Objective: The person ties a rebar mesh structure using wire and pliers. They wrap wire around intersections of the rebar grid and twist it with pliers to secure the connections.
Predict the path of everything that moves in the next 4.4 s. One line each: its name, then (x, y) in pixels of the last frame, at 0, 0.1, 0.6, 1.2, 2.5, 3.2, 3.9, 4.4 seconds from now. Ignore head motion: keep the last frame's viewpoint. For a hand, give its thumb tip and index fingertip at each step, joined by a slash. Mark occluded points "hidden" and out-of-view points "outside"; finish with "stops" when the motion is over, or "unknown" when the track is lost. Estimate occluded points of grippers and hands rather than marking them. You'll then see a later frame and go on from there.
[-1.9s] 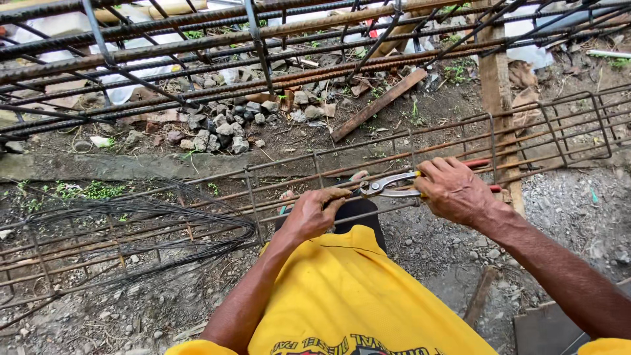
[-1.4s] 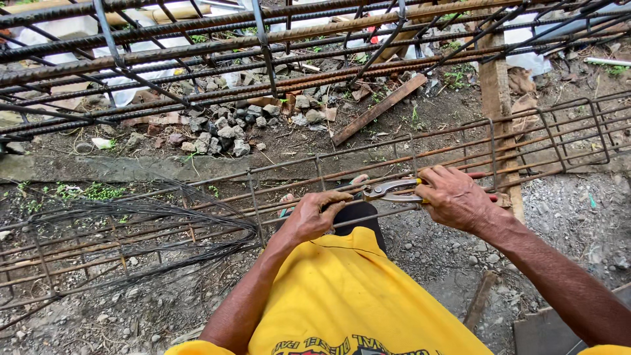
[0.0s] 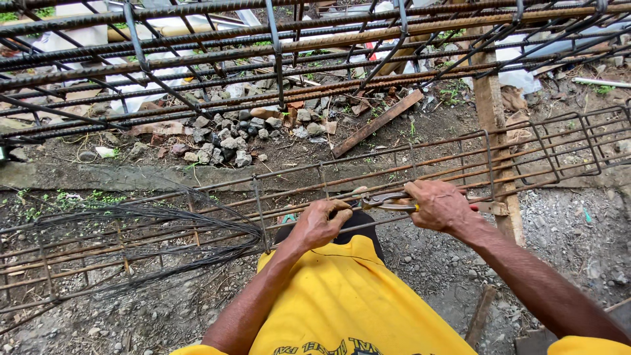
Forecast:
steel pliers with red handles: (414, 202) (412, 203) (405, 186) (369, 214) (344, 193) (338, 186) (341, 185) (345, 187)
short piece of thin tie wire: (356, 205) (355, 205) (340, 186) hidden (321, 157) (317, 154) (319, 156) (321, 157)
left hand: (347, 211)/(353, 210) (346, 211)/(351, 210) (334, 187)/(344, 187) (340, 163)/(344, 166) (319, 149)/(318, 151) (315, 143)/(315, 145) (313, 146)/(314, 148) (316, 146)/(318, 149)
right hand: (409, 205)/(413, 200) (404, 206)/(408, 203) (392, 185)/(389, 199) (357, 208)/(356, 212) (328, 180)/(328, 182) (321, 171)/(325, 180) (326, 173)/(325, 174) (332, 178)/(329, 180)

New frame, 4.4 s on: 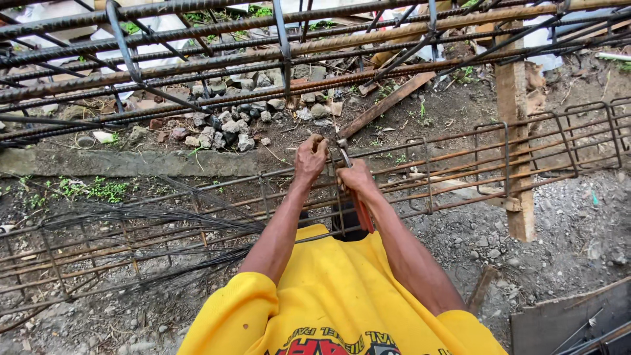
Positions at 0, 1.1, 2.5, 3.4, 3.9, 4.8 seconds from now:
short piece of thin tie wire: (328, 153) (332, 169) hidden hidden hidden (334, 164)
left hand: (324, 141)/(325, 144) (326, 164)/(331, 164) (327, 172)/(326, 175) (324, 166)/(321, 160) (328, 156)/(325, 147) (330, 168)/(329, 162)
right hand: (341, 175)/(337, 177) (335, 166)/(334, 173) (328, 163)/(331, 171) (332, 162)/(337, 172) (332, 167)/(334, 170) (337, 163)/(339, 167)

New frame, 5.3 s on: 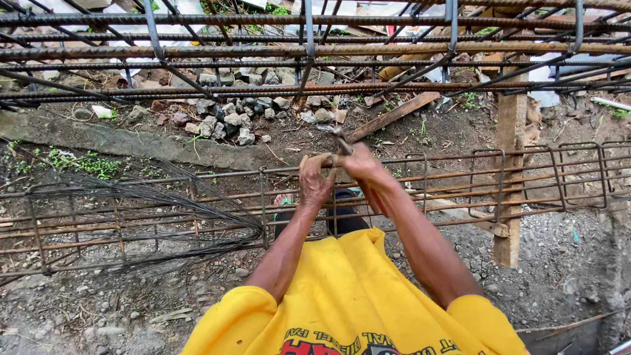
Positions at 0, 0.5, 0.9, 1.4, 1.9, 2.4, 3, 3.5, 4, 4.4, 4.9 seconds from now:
steel pliers with red handles: (358, 173) (362, 165) (349, 176) (394, 172) (387, 152) (386, 150) (388, 163) (384, 153) (380, 151) (383, 147) (388, 151)
left hand: (339, 167)/(331, 157) (333, 169)/(325, 162) (332, 166)/(328, 161) (327, 154)/(328, 157) (330, 155)/(330, 156) (342, 153)/(340, 156) (373, 164)/(370, 148) (375, 159)/(374, 137) (387, 157)/(371, 129) (375, 154)/(376, 123) (394, 152)/(393, 143)
right hand: (338, 161)/(338, 165) (357, 174)/(358, 172) (332, 156)/(336, 158) (378, 172)/(383, 146) (395, 164)/(380, 159) (386, 159)/(384, 156) (379, 184)/(379, 173) (406, 154)/(381, 134) (389, 163)/(409, 167) (411, 148)/(398, 130) (405, 157)/(407, 146)

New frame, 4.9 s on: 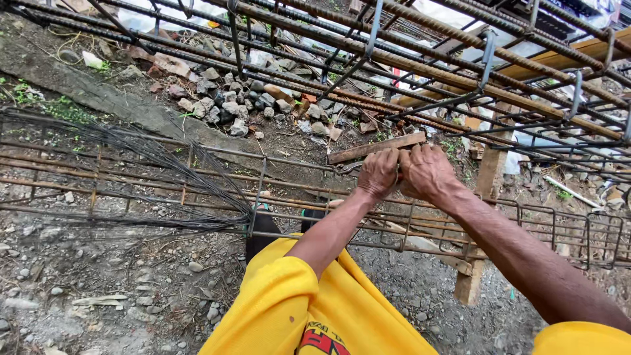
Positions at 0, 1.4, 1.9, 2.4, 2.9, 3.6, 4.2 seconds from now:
steel pliers with red handles: (392, 168) (365, 268) (360, 291) (370, 321) (433, 333) (414, 330) (429, 325)
short piece of thin tie wire: hidden hidden hidden hidden (370, 309) (387, 316) (410, 312)
left hand: (395, 171)/(396, 162) (371, 258)/(359, 255) (396, 287)/(382, 284) (411, 343)/(389, 343) (366, 310)/(354, 322) (386, 314)/(377, 324) (398, 309)/(382, 316)
right hand: (407, 176)/(410, 168) (360, 282)/(362, 262) (356, 307)/(355, 304) (379, 346)/(376, 342) (424, 336)/(434, 342) (408, 330)/(407, 325) (423, 322)/(424, 327)

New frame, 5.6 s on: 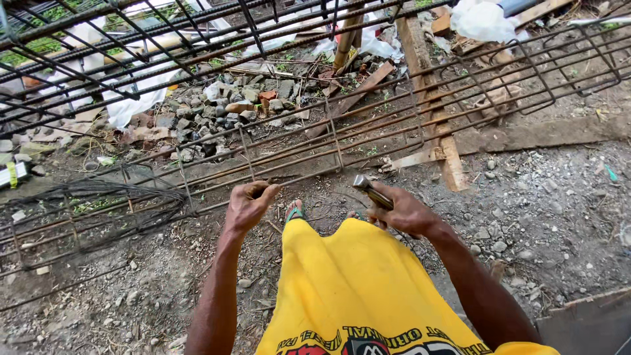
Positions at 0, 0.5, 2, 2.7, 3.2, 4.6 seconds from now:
short piece of thin tie wire: (282, 180) (355, 208) (332, 193) (327, 183) (323, 180) (335, 194)
left hand: (274, 189)/(276, 196) (354, 215)/(353, 205) (345, 207)/(346, 196) (347, 202)/(347, 200) stops
right hand: (369, 210)/(366, 202) (367, 213)/(369, 224) (360, 209)/(358, 216) (356, 203)/(354, 207) (352, 201)/(350, 206) (351, 200)/(347, 203)

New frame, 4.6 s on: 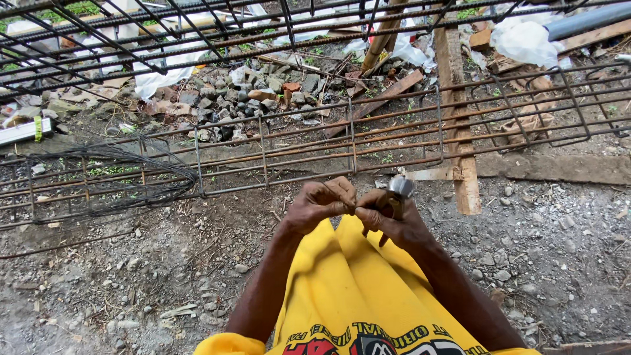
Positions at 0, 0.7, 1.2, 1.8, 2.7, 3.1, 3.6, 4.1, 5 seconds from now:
steel pliers with red handles: (394, 205) (395, 221) (395, 223) (397, 218) (378, 219) (379, 218) (382, 220) (374, 220) (374, 214)
short piece of thin tie wire: (345, 200) (332, 188) (329, 191) (328, 203) (325, 215) (316, 207) (320, 208) (312, 185) (312, 189)
left hand: (352, 207)/(354, 205) (332, 189)/(330, 190) (343, 204)/(345, 201) (348, 218)/(350, 218) (340, 221)/(340, 221) (341, 217)/(342, 216) (325, 216)/(334, 212) (333, 211)/(338, 209) (337, 212)/(337, 206)
right hand: (360, 208)/(356, 210) (358, 209)/(358, 209) (362, 214)/(361, 218) (365, 221)/(363, 218) (351, 222)/(350, 232) (350, 225)/(343, 220) (353, 220)/(345, 220) (350, 217)/(346, 227) (350, 215)/(344, 207)

